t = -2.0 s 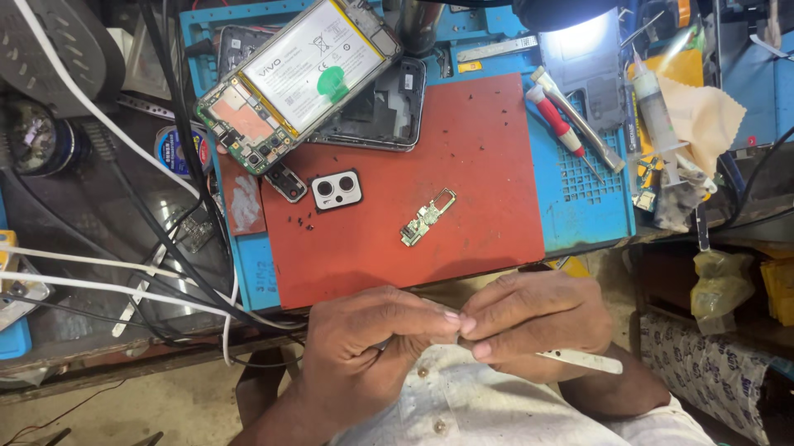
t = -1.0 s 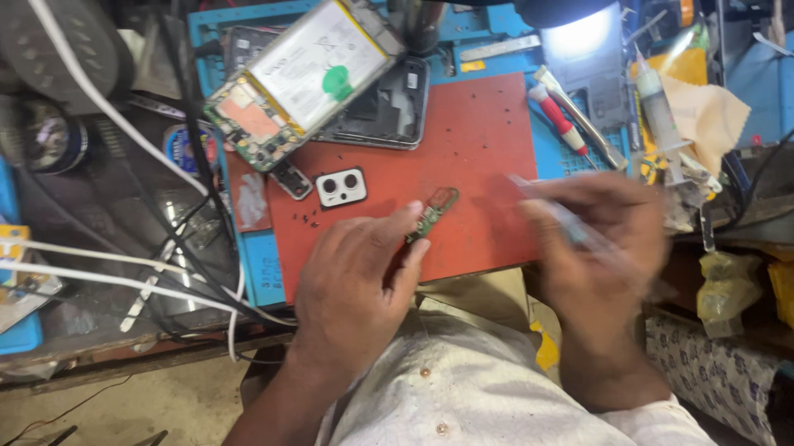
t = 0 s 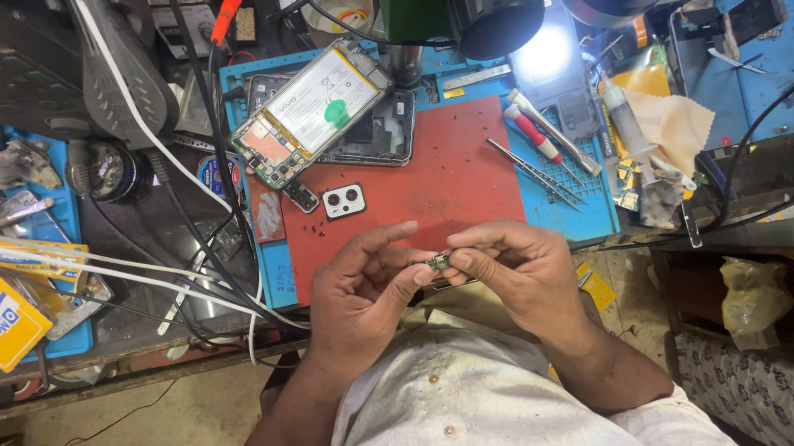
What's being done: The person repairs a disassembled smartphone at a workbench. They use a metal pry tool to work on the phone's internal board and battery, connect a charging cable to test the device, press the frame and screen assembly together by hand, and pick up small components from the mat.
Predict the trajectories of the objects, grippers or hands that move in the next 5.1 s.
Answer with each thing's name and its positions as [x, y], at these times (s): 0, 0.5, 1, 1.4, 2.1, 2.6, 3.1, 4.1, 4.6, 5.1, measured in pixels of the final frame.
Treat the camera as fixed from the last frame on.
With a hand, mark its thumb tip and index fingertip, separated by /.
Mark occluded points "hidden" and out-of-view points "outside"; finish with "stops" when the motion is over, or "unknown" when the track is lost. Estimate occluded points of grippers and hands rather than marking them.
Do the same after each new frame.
small green circuit board: [439, 261] [448, 221] [449, 221] [471, 211] [436, 301] [434, 311] [436, 315] [389, 318] [386, 312] [420, 291]
opened Vivo smartphone with exposed battery: [311, 111] [330, 97] [320, 114] [290, 188] [447, 362] [448, 366] [451, 367] [424, 360] [407, 222] [427, 197]
left hand: [424, 270]/[415, 227] [351, 127]/[298, 40] [347, 124]/[302, 65] [305, 170]/[287, 125] [454, 349]/[441, 301] [459, 355]/[443, 302] [464, 357]/[450, 303] [366, 339]/[375, 280] [375, 309]/[356, 254] [415, 304]/[388, 252]
right hand: [463, 258]/[455, 242] [472, 228]/[468, 210] [469, 232]/[463, 213] [496, 218]/[492, 203] [460, 304]/[458, 284] [453, 311]/[450, 294] [466, 321]/[459, 303] [449, 374]/[429, 296] [515, 261]/[520, 258] [455, 289]/[453, 261]

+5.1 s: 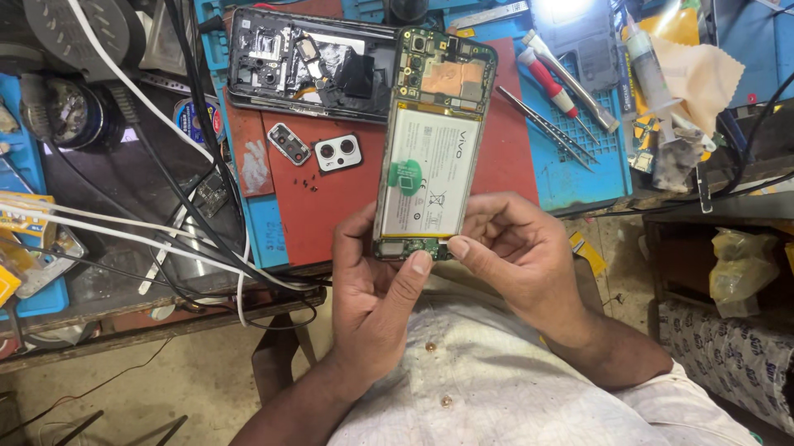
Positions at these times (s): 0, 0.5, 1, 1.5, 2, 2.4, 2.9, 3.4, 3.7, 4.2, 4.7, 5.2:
small green circuit board: [424, 248] [426, 260] [422, 261] [417, 263] [411, 276] [464, 276] [458, 270] [265, 330] [130, 372] [142, 423] outside [89, 376]
opened Vivo smartphone with exposed battery: [434, 146] [441, 159] [442, 165] [449, 176] [460, 193] [408, 204] [406, 196] [249, 312] outside outside outside outside
white charging cable: [167, 251] [167, 251] [167, 251] [167, 251] [167, 251] [167, 251] [167, 251] [167, 251] [120, 229] outside [202, 406] [301, 302]
left hand: [420, 260]/[391, 206] [427, 276]/[398, 223] [432, 271]/[389, 223] [428, 269]/[385, 219] [426, 279]/[390, 224] [431, 272]/[424, 219] [427, 270]/[424, 222] [295, 324]/[281, 299] [70, 425]/outside outside outside [81, 403]/outside
right hand: [461, 247]/[459, 218] [458, 253]/[464, 223] [456, 263]/[463, 233] [449, 266]/[461, 226] [482, 249]/[496, 188] [474, 206]/[456, 161] [469, 227]/[454, 186] [380, 243]/[354, 231] [164, 280]/[129, 205] [270, 350]/[238, 346] [472, 445]/outside [528, 295]/[510, 279]

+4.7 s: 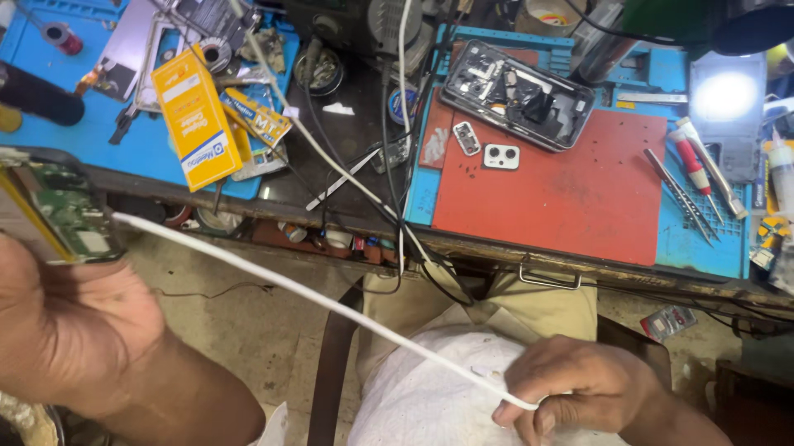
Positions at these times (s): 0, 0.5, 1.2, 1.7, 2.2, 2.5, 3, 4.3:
small green circuit board: [68, 204] [307, 228] [556, 252] [555, 236] [549, 238] [549, 239] [549, 240] [561, 191]
opened Vivo smartphone with exposed battery: [31, 208] [211, 236] [503, 196] [509, 188] [491, 187] [481, 185] [481, 188] [532, 170]
white charging cable: [329, 304] [402, 274] [535, 314] [523, 300] [517, 304] [515, 301] [517, 300] [554, 285]
left hand: [14, 252]/outside [280, 249]/[204, 208] [533, 264]/[506, 201] [534, 248]/[509, 192] [527, 250]/[496, 200] [524, 253]/[497, 205] [526, 253]/[501, 206] [535, 205]/[540, 168]
right hand: [552, 423]/[508, 413] [609, 343]/[599, 319] [634, 290]/[612, 256] [560, 291]/[577, 269] [558, 284]/[547, 266] [553, 284]/[549, 267] [552, 286]/[549, 271] [586, 273]/[615, 250]

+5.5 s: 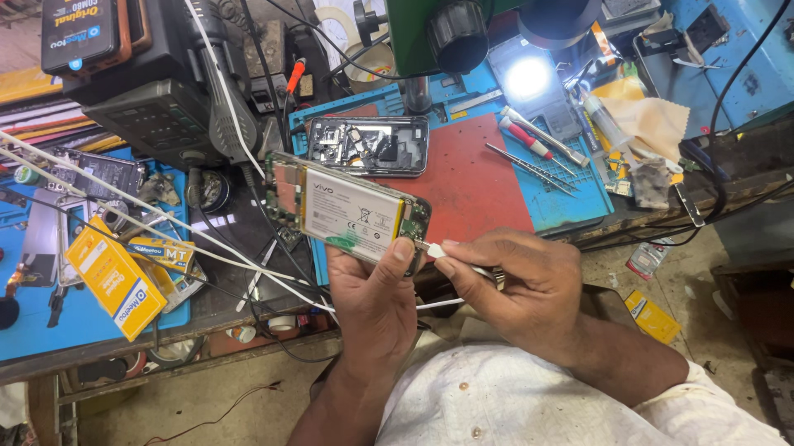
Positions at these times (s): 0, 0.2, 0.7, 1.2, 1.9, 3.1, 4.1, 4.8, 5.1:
small green circuit board: [416, 223] [420, 225] [433, 222] hidden hidden hidden hidden hidden hidden
opened Vivo smartphone with exposed battery: [347, 211] [342, 212] [358, 209] [363, 218] [414, 189] [383, 187] [372, 200] [383, 243] [421, 274]
white charging cable: [434, 305] [435, 306] [441, 297] [335, 316] [394, 348] [397, 336] [381, 352] [397, 343] [427, 347]
left hand: [401, 247]/[366, 208] [406, 248]/[361, 212] [421, 243]/[379, 211] [412, 243]/[387, 219] [383, 243]/[377, 214] [357, 182]/[358, 166] [347, 194]/[359, 185] [398, 268]/[399, 247] [433, 297]/[433, 272]
right hand: [447, 267]/[450, 247] [454, 266]/[455, 249] [456, 254]/[458, 240] [431, 266]/[417, 235] [452, 227]/[444, 201] [435, 220]/[425, 197] [425, 234]/[414, 215] [443, 266]/[434, 223] [431, 265]/[409, 206]

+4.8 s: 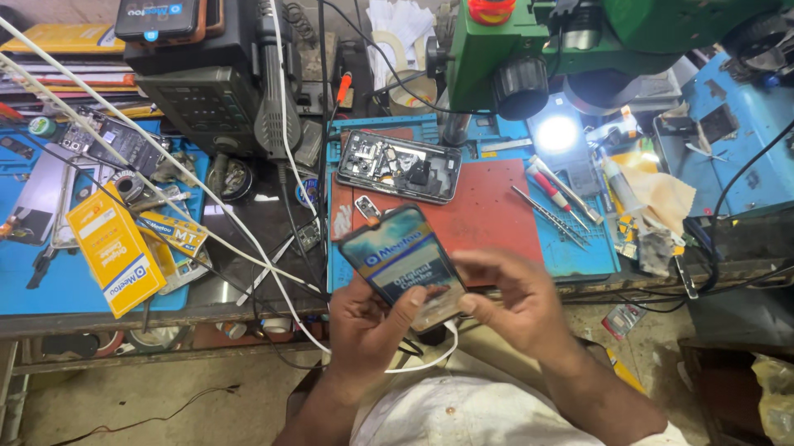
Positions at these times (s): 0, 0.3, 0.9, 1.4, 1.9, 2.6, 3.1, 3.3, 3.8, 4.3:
opened Vivo smartphone with exposed battery: [404, 266] [437, 304] [439, 299] [415, 301] [414, 304] [411, 309] [396, 269] [394, 266] [404, 272] [396, 287]
white charging cable: [403, 369] [433, 379] [336, 353] [328, 341] [328, 343] [421, 397] [406, 407] [406, 400] [324, 371] [316, 367]
left hand: [417, 294]/[420, 273] [445, 328]/[449, 304] [446, 328]/[448, 303] [433, 328]/[423, 299] [428, 332]/[422, 305] [421, 335]/[420, 319] [346, 275]/[401, 244] [351, 276]/[406, 245] [362, 285]/[423, 252] [351, 299]/[414, 263]
right hand: [460, 300]/[457, 256] [460, 298]/[454, 238] [430, 307]/[433, 299] [424, 315]/[427, 299] [427, 318]/[426, 301] [472, 287]/[441, 233] [474, 343]/[440, 315] [467, 380]/[430, 331] [499, 382]/[455, 325] [481, 329]/[471, 306]

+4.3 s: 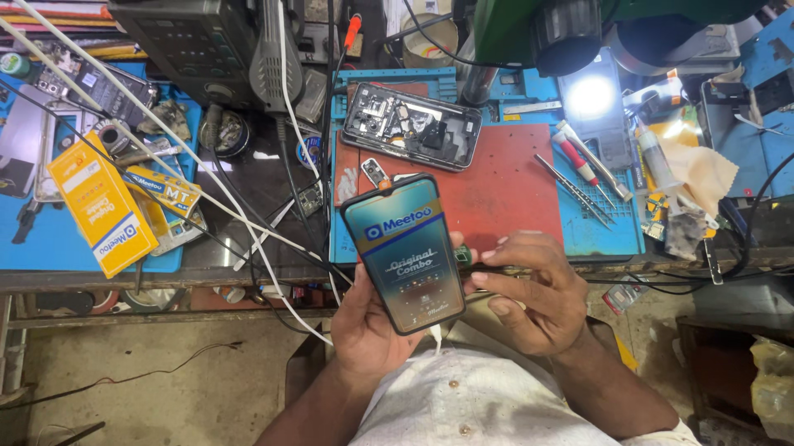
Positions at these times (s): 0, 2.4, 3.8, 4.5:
opened Vivo smartphone with exposed battery: [404, 254] [342, 215] [388, 237] [359, 309]
white charging cable: [316, 334] hidden [418, 329] [273, 245]
left hand: [355, 265]/[424, 229] [343, 269]/[392, 240] [435, 284]/[426, 257] [398, 320]/[348, 265]
right hand: [493, 302]/[484, 278] [428, 262]/[419, 226] [469, 304]/[471, 298] [462, 353]/[464, 342]

